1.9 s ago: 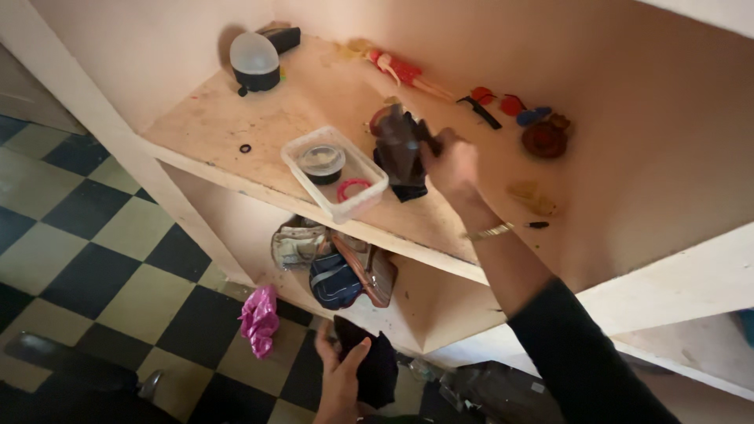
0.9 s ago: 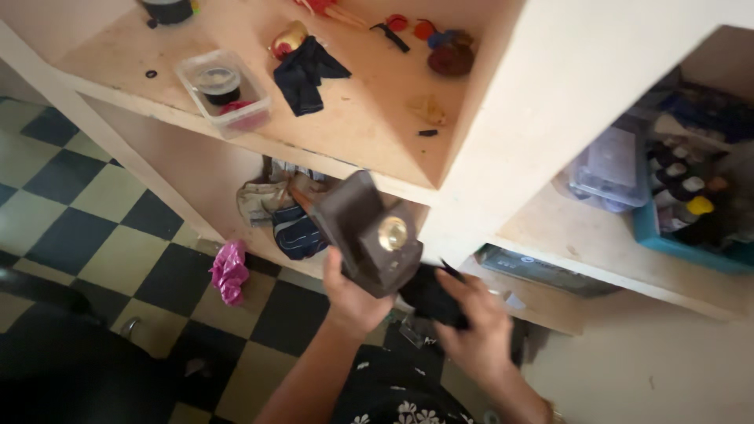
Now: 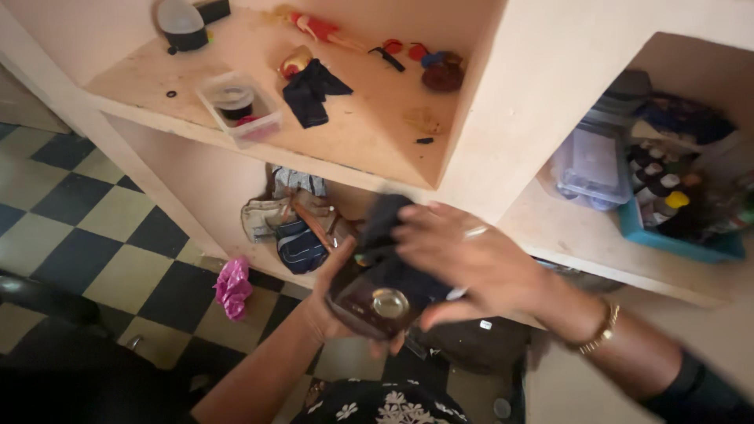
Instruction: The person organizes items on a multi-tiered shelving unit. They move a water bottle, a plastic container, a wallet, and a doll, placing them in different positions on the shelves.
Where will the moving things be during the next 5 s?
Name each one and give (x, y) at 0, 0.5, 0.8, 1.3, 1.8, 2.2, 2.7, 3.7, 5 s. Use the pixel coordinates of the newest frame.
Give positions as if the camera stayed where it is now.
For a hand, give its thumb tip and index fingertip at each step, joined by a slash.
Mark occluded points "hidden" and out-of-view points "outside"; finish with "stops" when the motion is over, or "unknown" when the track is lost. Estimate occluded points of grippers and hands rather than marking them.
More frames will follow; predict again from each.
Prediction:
dark brown holder with gold emblem: (375, 294) (358, 303) (362, 303) (354, 287) (360, 246) (347, 242) (319, 218) (352, 266) (366, 283)
black wiping cloth: (395, 241) (371, 273) (396, 237) (453, 243) (453, 222) (376, 231) (386, 263) (391, 279) (387, 254)
left hand: (347, 236)/(411, 268) (326, 260)/(380, 293) (333, 259)/(387, 290) (320, 257)/(374, 278) (339, 254)/(345, 227) (313, 238)/(329, 205) (289, 228)/(311, 187) (338, 281)/(347, 261) (320, 266)/(353, 254)
right hand: (431, 310)/(425, 246) (400, 320)/(359, 317) (389, 302)/(367, 265) (466, 252)/(457, 217) (468, 237)/(457, 202) (337, 289)/(363, 257) (401, 269)/(386, 235) (383, 255)/(376, 257) (372, 309)/(349, 281)

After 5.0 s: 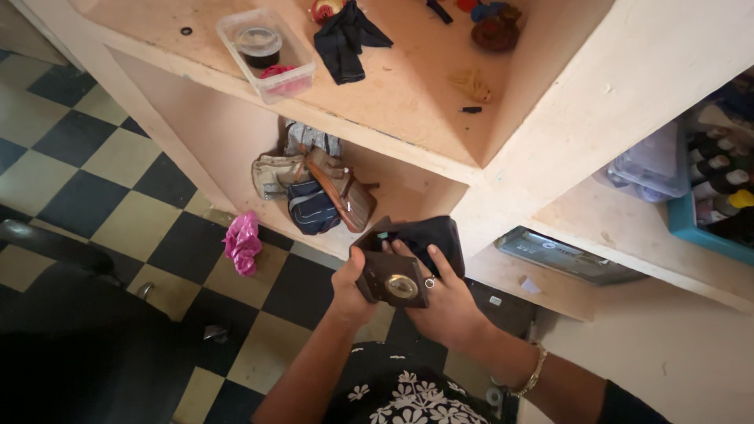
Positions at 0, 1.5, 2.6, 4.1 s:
dark brown holder with gold emblem: (398, 269) (375, 183) (354, 194) (383, 210)
black wiping cloth: (426, 241) (359, 232) (395, 250) (472, 225)
left hand: (350, 249)/(384, 235) (321, 212)/(387, 199) (306, 212)/(340, 187) (388, 217)/(379, 197)
right hand: (407, 299)/(384, 268) (355, 258)/(361, 226) (375, 257)/(389, 249) (443, 217)/(461, 213)

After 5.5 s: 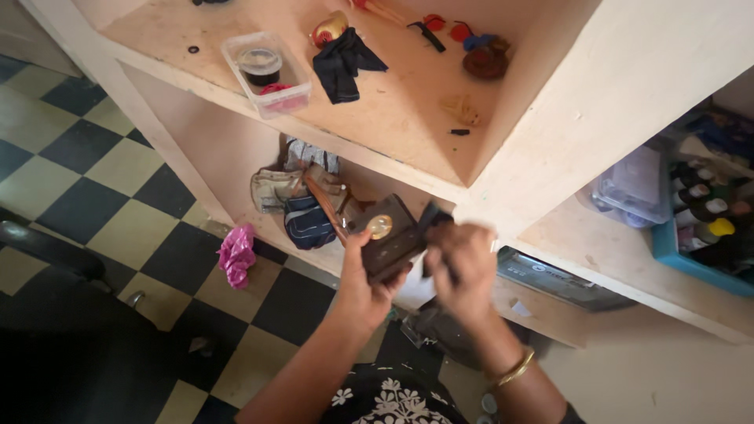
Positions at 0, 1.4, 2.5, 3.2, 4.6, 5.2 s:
dark brown holder with gold emblem: (386, 238) (380, 262) (383, 266) (380, 267) (379, 242) (385, 258)
black wiping cloth: (434, 230) (410, 236) (400, 241) (421, 300) (411, 296) (440, 275)
left hand: (365, 233)/(388, 233) (387, 260)/(380, 214) (367, 249)/(387, 236) (361, 249)/(381, 234) (350, 221)/(380, 226) (370, 247)/(378, 240)
right hand: (430, 248)/(433, 238) (411, 268)/(414, 242) (411, 285)/(416, 250) (399, 304)/(403, 295) (404, 296)/(423, 281) (433, 282)/(431, 269)

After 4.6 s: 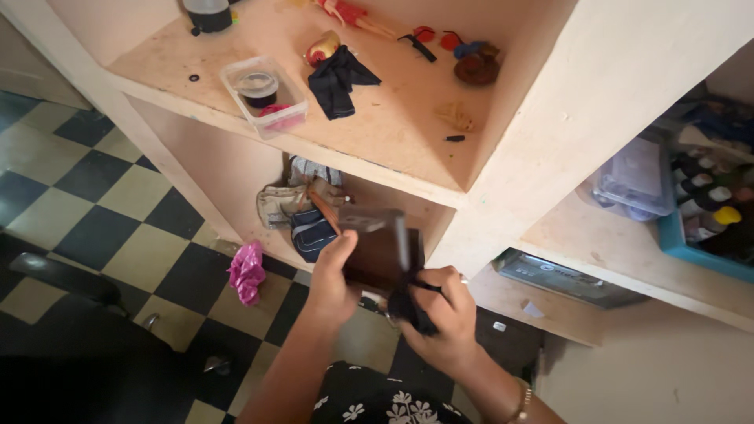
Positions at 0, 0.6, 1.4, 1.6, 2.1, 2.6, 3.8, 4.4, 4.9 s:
dark brown holder with gold emblem: (377, 250) (383, 266) (384, 248) (377, 249) (386, 271) (375, 254) (384, 279) (394, 259) (353, 229)
black wiping cloth: (410, 302) (437, 279) (475, 267) (417, 271) (444, 264) (401, 260) (408, 259) (459, 240) (414, 337)
left hand: (347, 231)/(378, 234) (368, 255)/(376, 248) (378, 266)/(369, 256) (383, 265)/(370, 256) (392, 284)/(372, 269) (392, 274)/(380, 266) (391, 290)/(400, 249) (423, 320)/(390, 215) (346, 253)/(344, 194)
right hand: (404, 302)/(421, 286) (431, 286)/(429, 273) (475, 265)/(475, 254) (419, 278)/(418, 259) (442, 265)/(431, 247) (415, 292)/(399, 262) (406, 327)/(408, 314) (455, 260)/(457, 236) (427, 356)/(422, 342)

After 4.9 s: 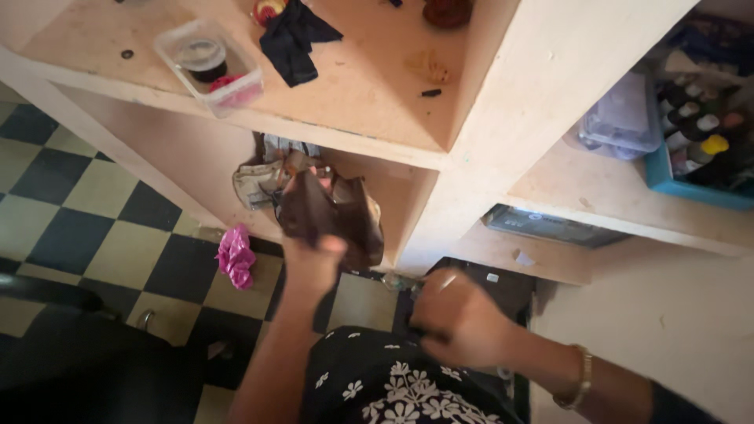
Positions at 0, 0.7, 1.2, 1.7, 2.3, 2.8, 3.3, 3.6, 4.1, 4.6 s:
dark brown holder with gold emblem: (330, 219) (342, 224) (377, 221) (474, 269) (604, 371) (691, 330) outside outside outside outside
black wiping cloth: (410, 318) (427, 264) (419, 247) (529, 294) (622, 321) (662, 283) (603, 283) (534, 296) (522, 304) (516, 307)
left hand: (324, 250)/(317, 180) (310, 230)/(313, 195) (330, 213)/(392, 204) (468, 285)/(474, 213) (570, 331)/(604, 311) (658, 319)/(654, 295) (616, 308)/(594, 280) (548, 313)/(525, 293) (531, 312)/(513, 299) (523, 319)/(506, 301)
right hand: (424, 335)/(418, 322) (450, 225)/(443, 233) (395, 296)/(385, 276) (526, 291)/(539, 252) (653, 319)/(643, 312) (670, 371)/outside (748, 274)/outside (736, 260)/outside (731, 282)/outside (742, 299)/outside

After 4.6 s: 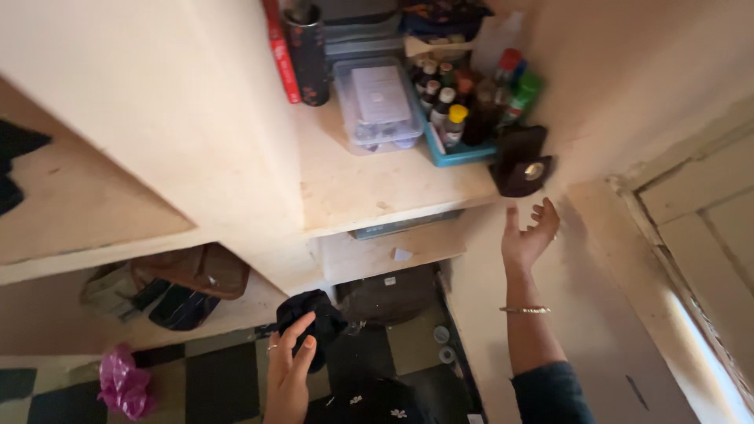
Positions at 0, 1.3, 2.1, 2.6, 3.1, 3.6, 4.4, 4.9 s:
black wiping cloth: (311, 323) (30, 394) (295, 315) (279, 330) (287, 324) (291, 322) (284, 316) (286, 316)
clear plastic container with red bangles and small tub: hidden outside (373, 221) (324, 171) (318, 166) (309, 152) (308, 121) (314, 114)
left hand: (309, 335)/(309, 317) (50, 399)/(28, 410) (303, 331)/(285, 327) (292, 346)/(276, 340) (299, 341)/(284, 333) (303, 342)/(289, 332) (296, 333)/(282, 324) (297, 332)/(283, 324)
right hand: (510, 208)/(545, 200) outside (416, 267)/(409, 254) (343, 207)/(332, 197) (337, 209)/(325, 197) (324, 195)/(317, 186) (321, 165)/(314, 156) (323, 155)/(315, 149)

